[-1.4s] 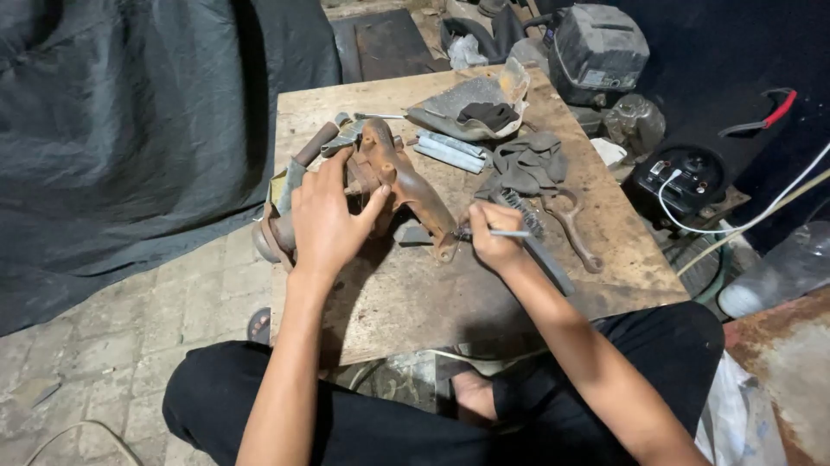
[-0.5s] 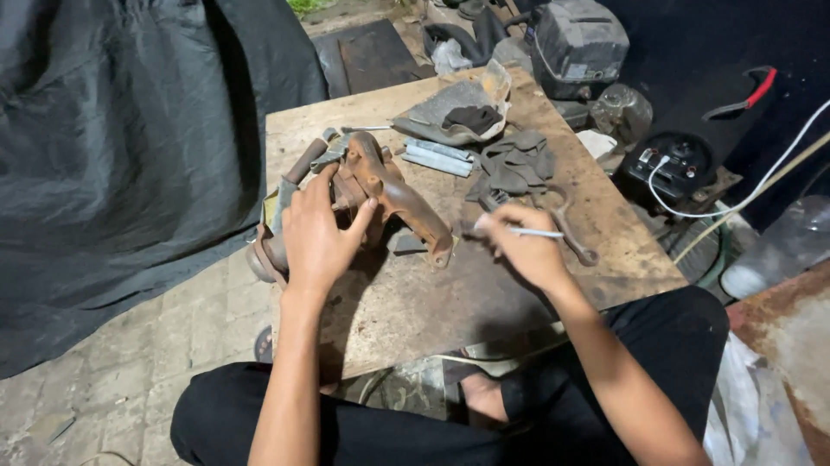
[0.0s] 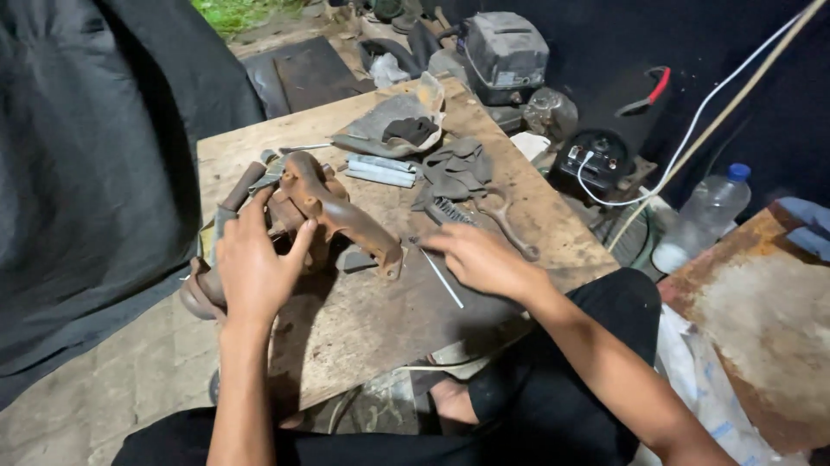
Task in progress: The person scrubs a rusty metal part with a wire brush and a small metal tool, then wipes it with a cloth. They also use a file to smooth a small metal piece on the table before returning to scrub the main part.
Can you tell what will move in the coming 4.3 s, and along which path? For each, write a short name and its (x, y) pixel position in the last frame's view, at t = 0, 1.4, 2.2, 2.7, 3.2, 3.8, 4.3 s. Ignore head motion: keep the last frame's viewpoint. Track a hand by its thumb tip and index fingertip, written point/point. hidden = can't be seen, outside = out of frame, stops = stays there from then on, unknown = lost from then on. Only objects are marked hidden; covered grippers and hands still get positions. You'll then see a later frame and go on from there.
grey cloth rag: (455, 171) (438, 178) (489, 133) (519, 190) (464, 255) (456, 263) (463, 262)
right hand: (447, 257)/(425, 245) (457, 150)/(467, 152) (501, 153)/(496, 108) (531, 155)/(539, 153) (423, 283)/(418, 257) (377, 271)/(387, 266) (389, 279)/(375, 265)

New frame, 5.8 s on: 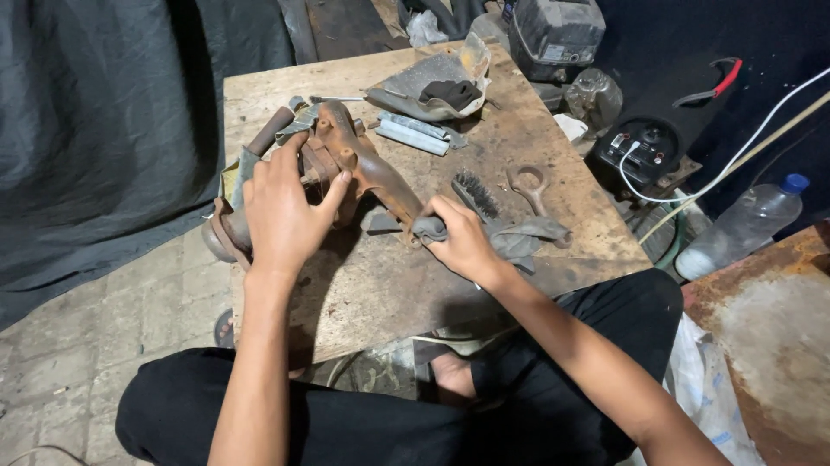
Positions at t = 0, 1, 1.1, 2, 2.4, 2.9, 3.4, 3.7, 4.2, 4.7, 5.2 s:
small wire brush with thin metal handle: (476, 285) (476, 285) (476, 285) (476, 285) (549, 149) (496, 147) (476, 219) (456, 194) (410, 178) (443, 197) (470, 247)
grey cloth rag: (503, 239) (505, 236) (510, 235) (497, 215) (575, 121) (538, 134) (510, 182) (527, 168) (547, 137) (499, 171) (499, 171)
left hand: (351, 179)/(305, 136) (347, 178)/(303, 136) (346, 178)/(302, 137) (349, 178)/(305, 134) (351, 177)/(306, 137) (353, 180)/(297, 129) (470, 256)/(457, 230) (426, 229)/(411, 246) (374, 225)/(360, 245) (426, 233)/(414, 243) (347, 180)/(343, 182)
right hand: (422, 237)/(424, 220) (426, 232)/(432, 213) (433, 217)/(443, 204) (472, 191)/(475, 186) (609, 56)/(633, 50) (576, 72)/(585, 68) (548, 102)/(533, 116) (586, 90)/(574, 99) (610, 76)/(616, 76) (454, 222)/(460, 170) (450, 240)/(442, 221)

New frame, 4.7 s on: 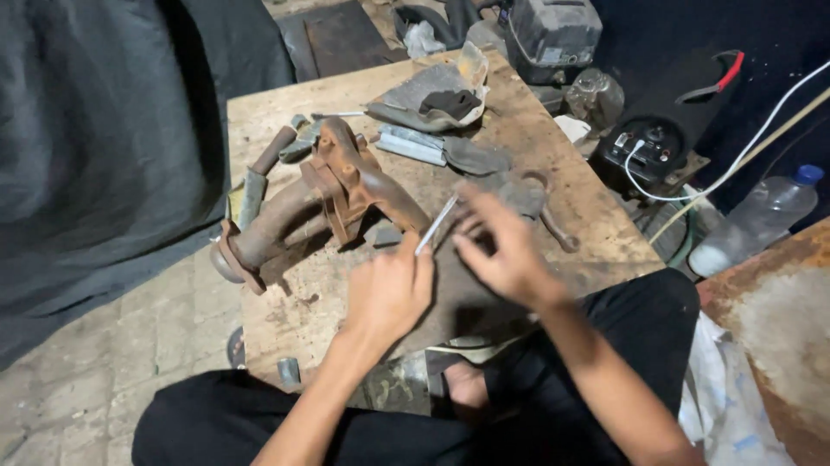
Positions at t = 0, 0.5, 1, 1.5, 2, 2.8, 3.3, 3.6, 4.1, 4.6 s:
small wire brush with thin metal handle: (438, 223) (469, 267) (439, 276) (456, 268) (455, 275) (453, 279) (437, 284) (457, 271) stops
left hand: (428, 252)/(417, 262) (348, 204)/(344, 206) (316, 188)/(303, 172) (314, 188)/(304, 171) (316, 188)/(305, 175) (314, 188)/(306, 174) (314, 190)/(305, 177) (315, 187)/(305, 173) stops
right hand: (456, 239)/(459, 188) (454, 256)/(445, 238) (432, 252)/(420, 248) (450, 250)/(437, 255) (444, 252)/(434, 261) (438, 256)/(431, 268) (427, 269)/(401, 267) (443, 250)/(437, 263) (434, 249)/(435, 229) (441, 236)/(439, 253)

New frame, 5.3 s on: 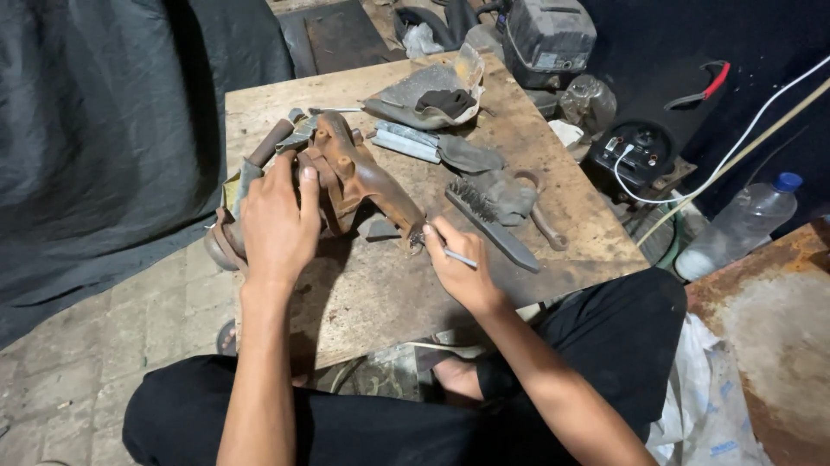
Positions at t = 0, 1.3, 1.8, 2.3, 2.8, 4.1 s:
small wire brush with thin metal handle: (449, 252) (448, 239) (440, 243) (429, 258) (429, 253) (451, 246)
right hand: (429, 226)/(435, 244) (429, 212)/(436, 240) (415, 219)/(426, 249) (403, 237)/(423, 256) (405, 230)/(423, 253) (433, 230)/(428, 242)

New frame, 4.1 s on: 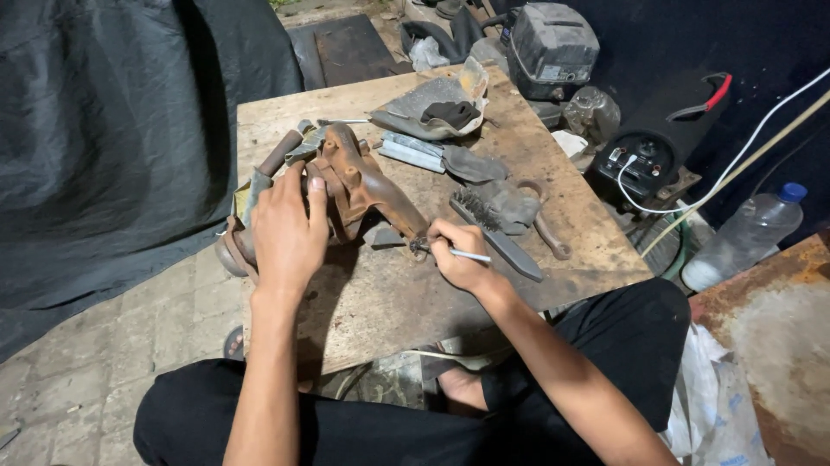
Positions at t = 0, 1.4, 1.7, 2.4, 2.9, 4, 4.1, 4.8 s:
small wire brush with thin metal handle: (454, 252) (439, 257) (454, 249) (438, 256) (437, 253) (425, 257) (441, 255) (459, 240)
right hand: (436, 236)/(431, 248) (423, 242)/(427, 258) (437, 232)/(437, 250) (420, 243)/(422, 259) (420, 240)/(421, 255) (407, 240)/(412, 255) (413, 238)/(412, 250) (443, 218)/(432, 232)

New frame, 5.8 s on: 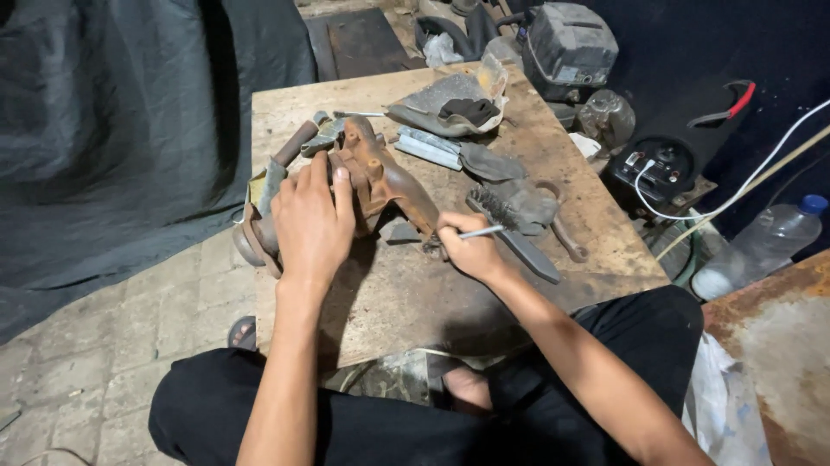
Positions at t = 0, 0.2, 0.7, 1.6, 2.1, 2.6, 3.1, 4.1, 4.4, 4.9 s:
small wire brush with thin metal handle: (468, 234) (478, 235) (472, 242) (468, 243) (466, 245) (470, 241) (464, 246) (456, 249) (475, 239) (477, 237)
right hand: (446, 231)/(441, 247) (458, 226)/(453, 242) (455, 229)/(447, 245) (450, 232)/(442, 245) (449, 235)/(441, 248) (451, 233)/(444, 247) (445, 235)/(436, 245) (430, 233)/(452, 259) (450, 219)/(465, 250) (454, 216)/(461, 244)

